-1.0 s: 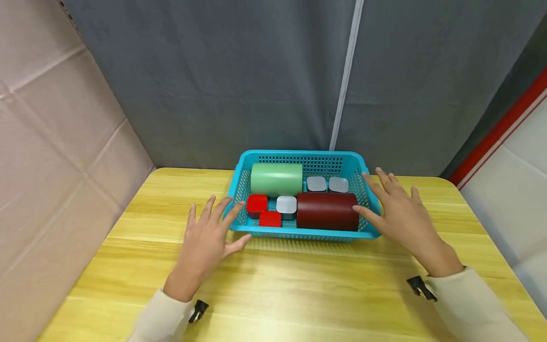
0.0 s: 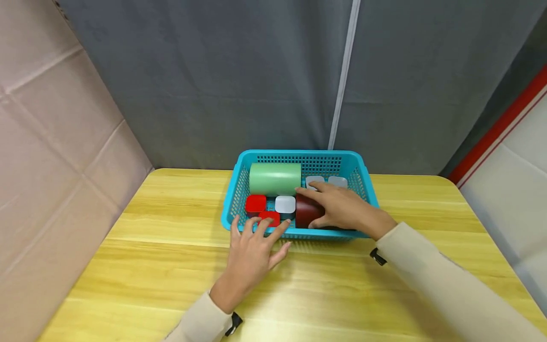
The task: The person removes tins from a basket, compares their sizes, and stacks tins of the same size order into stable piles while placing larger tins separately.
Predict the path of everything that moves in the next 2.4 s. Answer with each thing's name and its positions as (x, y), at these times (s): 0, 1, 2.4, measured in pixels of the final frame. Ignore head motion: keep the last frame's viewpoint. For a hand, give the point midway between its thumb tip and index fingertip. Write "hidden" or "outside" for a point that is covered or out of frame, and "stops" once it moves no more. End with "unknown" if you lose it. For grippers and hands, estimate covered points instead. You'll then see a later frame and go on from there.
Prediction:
dark red cylindrical tin: (315, 211) (313, 212) (324, 182)
right hand: (303, 209) (300, 217) (317, 187)

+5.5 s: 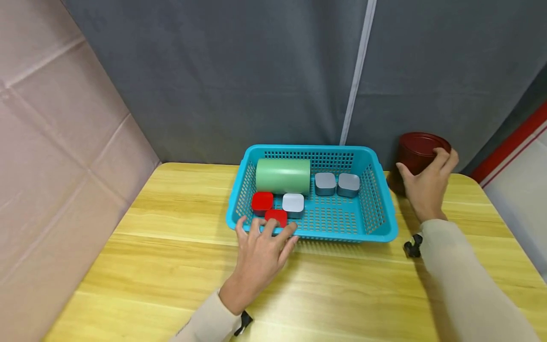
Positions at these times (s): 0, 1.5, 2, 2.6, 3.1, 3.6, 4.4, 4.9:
right hand: (421, 154) (427, 158) (428, 157) (408, 155) (393, 157) (376, 159) (351, 157) (345, 166)

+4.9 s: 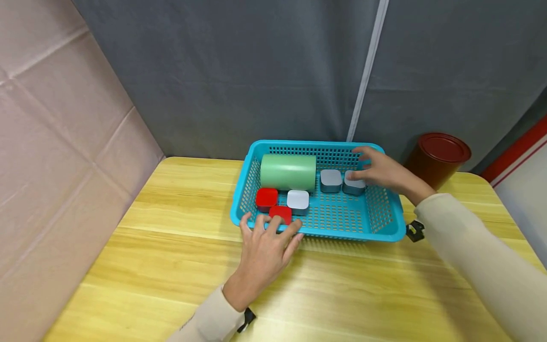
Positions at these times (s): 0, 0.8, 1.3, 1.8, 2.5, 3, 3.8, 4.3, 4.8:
small silver square tin: (354, 183) (350, 186) (347, 188) (344, 192) (345, 190) (346, 189) (363, 177) (389, 174) (416, 180)
right hand: (352, 163) (347, 177) (347, 181) (344, 188) (344, 189) (345, 188) (362, 177) (390, 174) (418, 181)

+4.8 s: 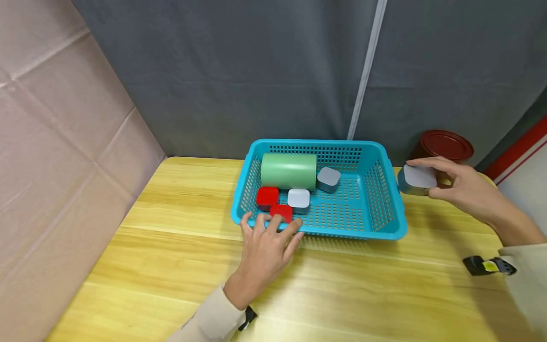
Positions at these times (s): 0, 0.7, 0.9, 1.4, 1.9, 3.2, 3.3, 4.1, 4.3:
small silver square tin: (417, 179) (416, 197) (415, 201) (415, 204) (413, 204) (411, 201) (411, 201) (411, 201) hidden
right hand: (419, 179) (417, 196) (415, 200) (414, 202) (411, 202) (401, 163) (394, 158) (351, 140) (343, 140)

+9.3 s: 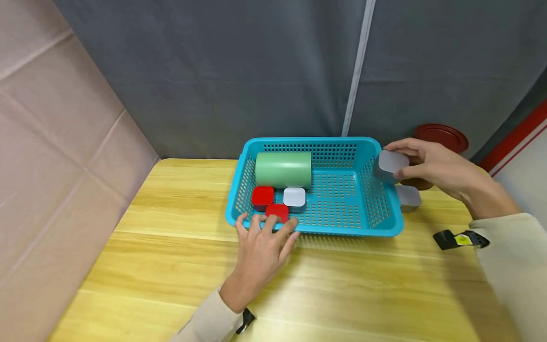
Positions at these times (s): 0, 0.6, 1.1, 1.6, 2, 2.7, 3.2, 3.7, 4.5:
small silver square tin: (391, 166) (417, 175) (415, 184) (413, 188) stops
right hand: (390, 161) (416, 170) (418, 181) (413, 185) (414, 187) (415, 188) (415, 186) (415, 180) (363, 157)

